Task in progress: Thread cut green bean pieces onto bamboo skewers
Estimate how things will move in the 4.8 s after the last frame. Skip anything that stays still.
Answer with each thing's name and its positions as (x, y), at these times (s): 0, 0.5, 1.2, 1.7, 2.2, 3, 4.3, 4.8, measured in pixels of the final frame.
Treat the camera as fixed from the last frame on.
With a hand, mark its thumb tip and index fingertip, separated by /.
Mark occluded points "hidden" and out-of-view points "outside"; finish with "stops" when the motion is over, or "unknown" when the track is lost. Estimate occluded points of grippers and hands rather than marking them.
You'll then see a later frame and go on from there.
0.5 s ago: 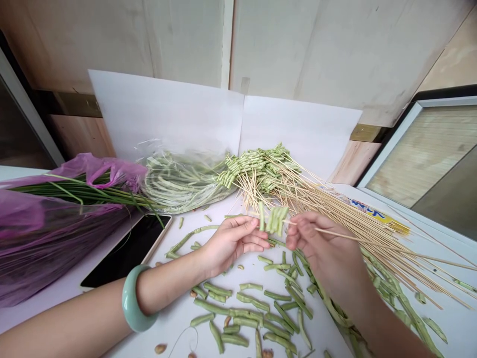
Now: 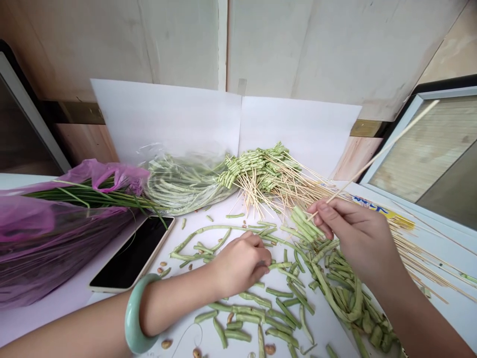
bamboo skewer with green bean pieces: (358, 174) (310, 191) (303, 197) (297, 201) (298, 202) (295, 205) (291, 204) (331, 178)
cut green bean piece: (279, 266) (273, 271) (267, 261) (267, 255) (267, 256) (267, 257) (267, 258) (264, 263)
left hand: (266, 270)/(267, 271) (260, 267)/(267, 271) (257, 262)/(263, 263) (255, 258)/(265, 262) (261, 259)/(263, 264) (258, 259)/(264, 263) (259, 260)/(265, 263) (266, 269)/(262, 263)
right hand: (316, 204)/(311, 217) (295, 218)/(296, 239) (285, 225)/(283, 240) (281, 228)/(280, 244) (279, 229)/(279, 247) (276, 232)/(280, 254) (275, 230)/(279, 251) (303, 209)/(299, 228)

